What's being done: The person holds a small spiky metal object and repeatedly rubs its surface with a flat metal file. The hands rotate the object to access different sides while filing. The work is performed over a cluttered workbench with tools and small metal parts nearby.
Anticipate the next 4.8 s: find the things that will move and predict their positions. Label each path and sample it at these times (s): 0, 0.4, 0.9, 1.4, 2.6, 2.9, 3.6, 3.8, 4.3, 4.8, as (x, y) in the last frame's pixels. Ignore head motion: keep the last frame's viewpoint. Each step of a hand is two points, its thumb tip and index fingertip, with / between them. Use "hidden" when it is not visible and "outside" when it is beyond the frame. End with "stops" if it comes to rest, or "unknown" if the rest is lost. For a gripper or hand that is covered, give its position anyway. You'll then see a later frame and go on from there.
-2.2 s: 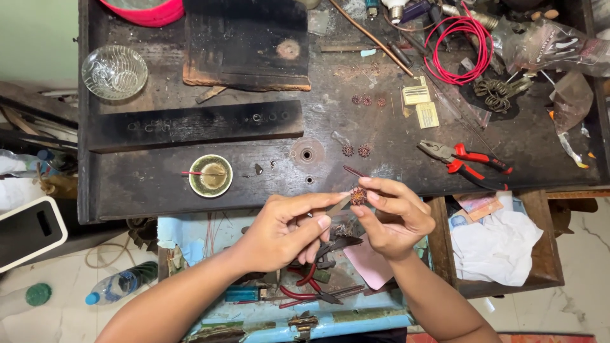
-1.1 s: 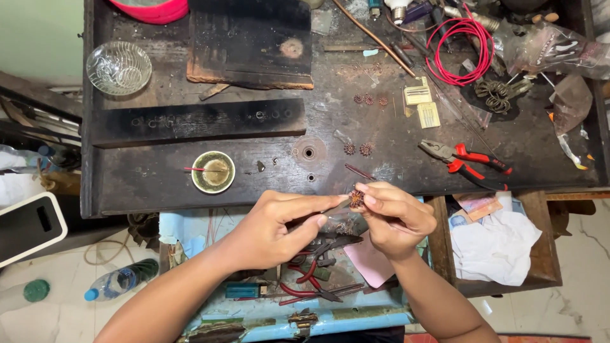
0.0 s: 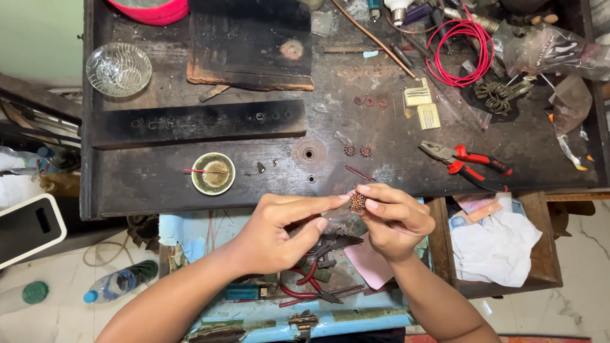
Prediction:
flat metal file: (335, 211) (333, 215) (333, 216) (331, 210) (330, 210) (331, 208) (332, 208) (331, 208) (330, 203) (321, 191)
left hand: (322, 218)/(346, 199) (320, 221)/(344, 206) (319, 221)/(344, 206) (318, 217)/(345, 198) (319, 216)/(346, 198) (320, 215)/(345, 194) (322, 216)/(343, 196) (319, 215)/(341, 198) (314, 214)/(336, 195) (318, 201)/(331, 187)
right hand: (352, 207)/(365, 208) (351, 211)/(363, 216) (353, 210)/(361, 217) (350, 211)/(359, 218) (348, 208)/(356, 215) (347, 208)/(360, 212) (345, 211)/(357, 214) (343, 211)/(356, 213) (345, 203)/(358, 206) (364, 203)/(374, 200)

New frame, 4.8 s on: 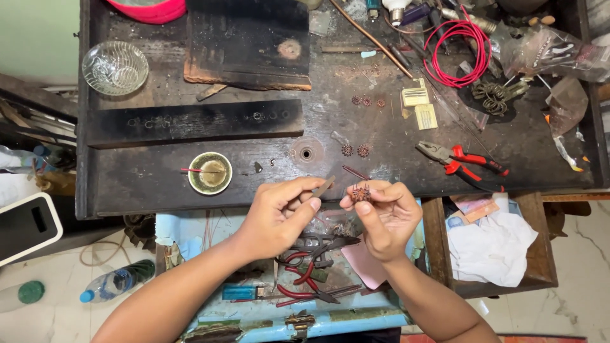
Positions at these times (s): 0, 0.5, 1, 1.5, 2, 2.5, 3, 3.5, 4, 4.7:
flat metal file: (318, 191) (327, 196) (320, 190) (326, 187) (333, 194) (334, 194) (336, 196) (334, 198) (328, 194) (335, 202)
left hand: (315, 201)/(327, 187) (321, 204)/(333, 193) (316, 196)/(327, 188) (316, 197)/(334, 180) (325, 208)/(342, 183) (325, 207)/(340, 185) (328, 206)/(342, 189) (323, 203)/(340, 190) (315, 204)/(336, 188) (326, 209)/(346, 191)
right hand: (361, 203)/(371, 200) (364, 198)/(378, 181) (371, 196)/(366, 176) (357, 193)/(363, 173) (352, 195)/(366, 184) (350, 194)/(361, 194) (347, 197)/(360, 199) (349, 195)/(361, 200) (352, 192)/(363, 181) (352, 196)/(364, 197)

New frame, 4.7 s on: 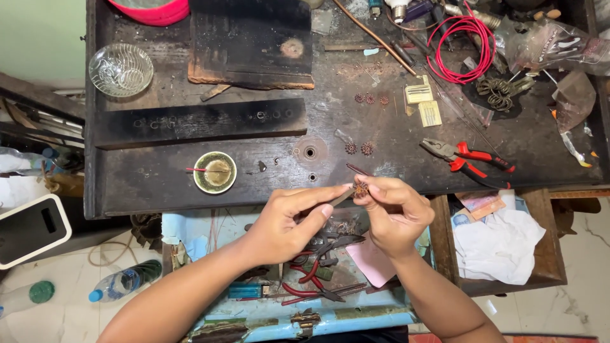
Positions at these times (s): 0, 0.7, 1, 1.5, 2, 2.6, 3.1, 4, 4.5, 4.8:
left hand: (330, 206)/(349, 188) (326, 215)/(347, 201) (323, 214)/(346, 201) (326, 204)/(347, 181) (333, 208)/(348, 184) (332, 206)/(348, 186) (326, 205)/(346, 187) (329, 209)/(348, 187) (331, 210)/(350, 189) (326, 211)/(346, 193)
right hand: (356, 193)/(367, 194) (362, 198)/(368, 209) (361, 198)/(367, 210) (358, 194)/(369, 195) (353, 194)/(364, 196) (354, 192)/(364, 199) (354, 194)/(363, 200) (357, 196)/(369, 195) (357, 197)/(368, 200) (355, 196)/(365, 201)

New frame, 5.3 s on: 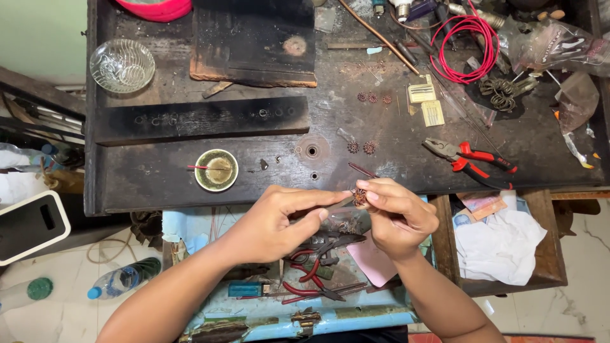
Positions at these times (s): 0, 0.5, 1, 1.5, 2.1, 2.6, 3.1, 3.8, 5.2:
small spiky copper ornament: (360, 197) (362, 193) (360, 196) (360, 200) (359, 200) (355, 195) (346, 201) (348, 201) (361, 187)
flat metal file: (336, 206) (331, 196) (339, 201) (341, 202) (339, 203) (331, 194) (320, 205) (318, 209) (342, 197)
left hand: (322, 212)/(346, 196) (318, 203)/(341, 184) (329, 210)/(350, 188) (330, 211)/(351, 190) (329, 210)/(349, 191) (330, 206)/(343, 186) (334, 207)/(334, 202) (332, 212)/(329, 205) (331, 214)/(344, 187)
right hand: (357, 196)/(366, 201) (356, 197)/(372, 196) (356, 203)/(370, 199) (358, 199)/(366, 205) (357, 195)/(363, 205) (354, 203)/(364, 195) (353, 208)/(358, 206) (349, 209)/(351, 189) (357, 197)/(376, 187)

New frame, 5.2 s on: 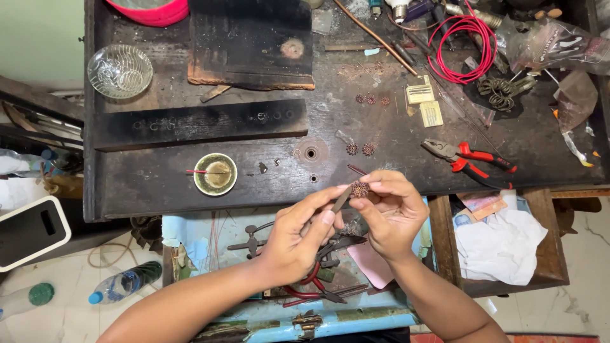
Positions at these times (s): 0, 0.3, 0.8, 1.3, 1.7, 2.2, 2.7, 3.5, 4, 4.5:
small spiky copper ornament: (360, 190) (359, 188) (357, 190) (358, 192) (366, 194) (363, 194) (366, 192) (366, 205) (363, 205) (364, 192)
flat metal file: (341, 200) (342, 199) (341, 199) (342, 199) (344, 203) (339, 203) (344, 203) (341, 214) (337, 214) (342, 200)
left hand: (330, 217)/(342, 190) (333, 218)/(345, 188) (333, 218)/(344, 187) (334, 219)/(344, 188) (332, 212)/(349, 193) (329, 209)/(352, 192) (332, 212)/(351, 191) (327, 218)/(351, 202) (323, 218)/(348, 205) (327, 215)/(348, 190)
right hand: (356, 199)/(375, 190) (360, 196)/(374, 188) (359, 197)/(368, 198) (358, 197)/(368, 200) (362, 199)/(374, 201) (362, 200)/(372, 198) (361, 201)/(377, 191) (362, 203)/(374, 209) (358, 205)/(370, 209) (362, 200)/(377, 195)

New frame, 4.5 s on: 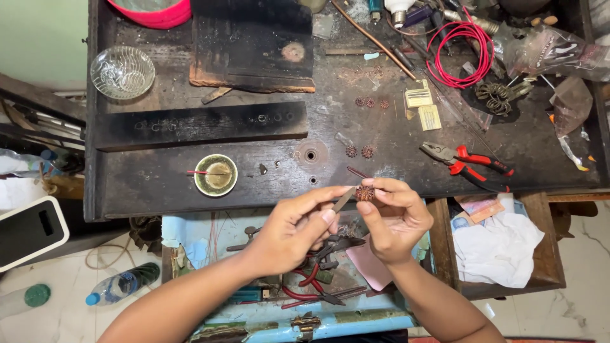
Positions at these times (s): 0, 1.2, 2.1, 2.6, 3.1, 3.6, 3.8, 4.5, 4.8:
small spiky copper ornament: (364, 193) (364, 197) (362, 194) (363, 200) (365, 204) (362, 204) (361, 198) (355, 189) (351, 191)
flat metal file: (342, 201) (344, 204) (338, 204) (339, 207) (341, 213) (339, 213) (338, 205) (332, 198) (331, 195)
right hand: (362, 201)/(377, 197) (359, 198)/(370, 205) (361, 201)/(374, 195) (360, 208)/(374, 204) (362, 204)/(374, 210) (360, 204)/(371, 210) (357, 204)/(370, 204) (348, 200)/(367, 189) (355, 199)/(373, 187)

